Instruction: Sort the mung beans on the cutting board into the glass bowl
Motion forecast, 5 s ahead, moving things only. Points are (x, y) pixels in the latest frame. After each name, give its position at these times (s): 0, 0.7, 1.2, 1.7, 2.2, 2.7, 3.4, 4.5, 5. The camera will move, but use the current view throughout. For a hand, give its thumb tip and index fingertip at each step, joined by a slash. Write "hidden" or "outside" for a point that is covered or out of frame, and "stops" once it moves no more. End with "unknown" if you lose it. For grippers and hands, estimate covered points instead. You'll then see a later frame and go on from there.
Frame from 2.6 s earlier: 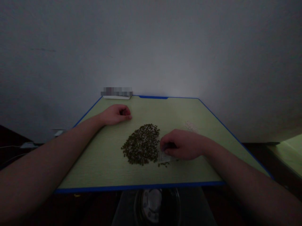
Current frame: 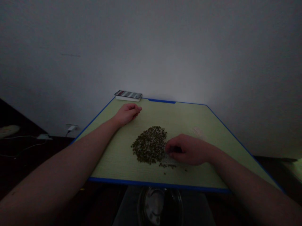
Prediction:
clear plastic set square: (171, 161) (167, 162) (186, 156) (179, 172) (165, 181) (155, 175) (182, 167) (165, 179) (162, 175)
small bunch of mung beans: (168, 166) (166, 167) (169, 174) (169, 174) hidden hidden hidden hidden hidden
right hand: (174, 155)/(169, 157) (170, 158)/(163, 161) (188, 155)/(186, 157) (178, 164)/(175, 166) (170, 178)/(167, 182) (158, 170)/(154, 173) (185, 162)/(181, 164) (170, 176)/(165, 179) (156, 200)/(148, 197)

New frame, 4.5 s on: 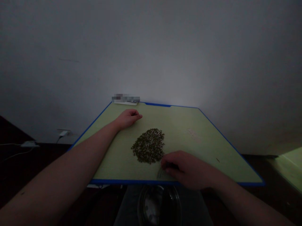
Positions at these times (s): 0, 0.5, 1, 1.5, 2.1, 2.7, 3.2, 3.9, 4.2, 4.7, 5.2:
clear plastic set square: (166, 175) (163, 171) (161, 167) (177, 155) (172, 152) (170, 151) (168, 149) (166, 149) (173, 144) (172, 144) (174, 142)
right hand: (170, 171)/(166, 174) (160, 191)/(153, 189) (170, 183)/(161, 171) (196, 168)/(179, 156) (188, 165)/(172, 154) (182, 163)/(169, 153) (176, 159)/(167, 151) (173, 160)/(164, 152) (182, 153)/(172, 146) (181, 154)/(170, 147) (184, 147)/(172, 141)

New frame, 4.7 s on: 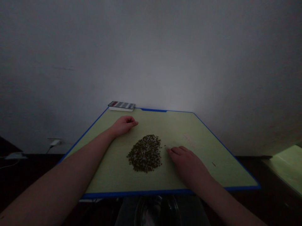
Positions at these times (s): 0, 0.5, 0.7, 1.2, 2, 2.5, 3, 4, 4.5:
clear plastic set square: (168, 149) (170, 147) (167, 147) (164, 150) (163, 152) (166, 149) (165, 145) (164, 148) (167, 143)
right hand: (178, 158)/(167, 152) (180, 152)/(168, 146) (178, 155)/(165, 147) (174, 158)/(162, 151) (172, 158)/(160, 153) (175, 155)/(164, 149) (174, 151)/(162, 146) (174, 154)/(162, 148) (175, 149)/(167, 144)

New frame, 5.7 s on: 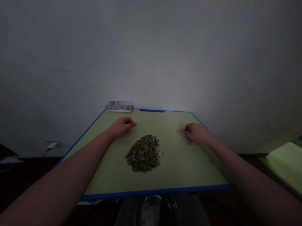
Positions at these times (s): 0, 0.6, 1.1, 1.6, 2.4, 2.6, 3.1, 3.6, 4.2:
clear plastic set square: (185, 134) (174, 127) (168, 138) (171, 147) (166, 147) (165, 147) (164, 151) stops
right hand: (185, 133)/(185, 133) (174, 127)/(174, 128) (168, 133)/(164, 133) (168, 143)/(165, 143) (168, 144)/(164, 144) (166, 145)/(162, 145) (167, 149)/(165, 149) stops

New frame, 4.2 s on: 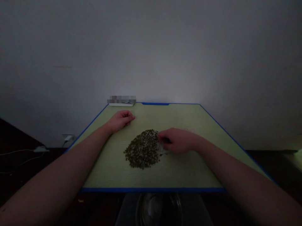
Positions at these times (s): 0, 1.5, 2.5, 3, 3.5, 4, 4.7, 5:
clear plastic set square: (163, 148) (165, 153) (164, 154) (164, 156) (165, 157) (172, 167) (171, 177) (173, 178)
right hand: (167, 146)/(163, 145) (169, 150)/(167, 149) (168, 150)/(165, 149) (169, 152)/(166, 152) (169, 153)/(167, 154) (168, 163)/(166, 161) (167, 175)/(165, 174) (168, 176)/(167, 174)

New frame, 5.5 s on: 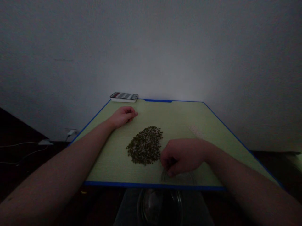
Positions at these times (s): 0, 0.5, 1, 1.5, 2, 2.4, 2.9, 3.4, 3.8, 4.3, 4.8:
clear plastic set square: (177, 178) (180, 164) (176, 160) (175, 163) (172, 160) (176, 163) (173, 164) (172, 167) (176, 162) (176, 160) (176, 157)
right hand: (171, 177)/(170, 175) (174, 163)/(174, 161) (170, 155)/(170, 154) (169, 156)/(169, 155) (167, 155)/(165, 154) (170, 159)/(169, 157) (168, 159)/(168, 159) (166, 159)/(167, 159) (173, 154)/(172, 155) (174, 152)/(174, 153) (173, 151)/(172, 152)

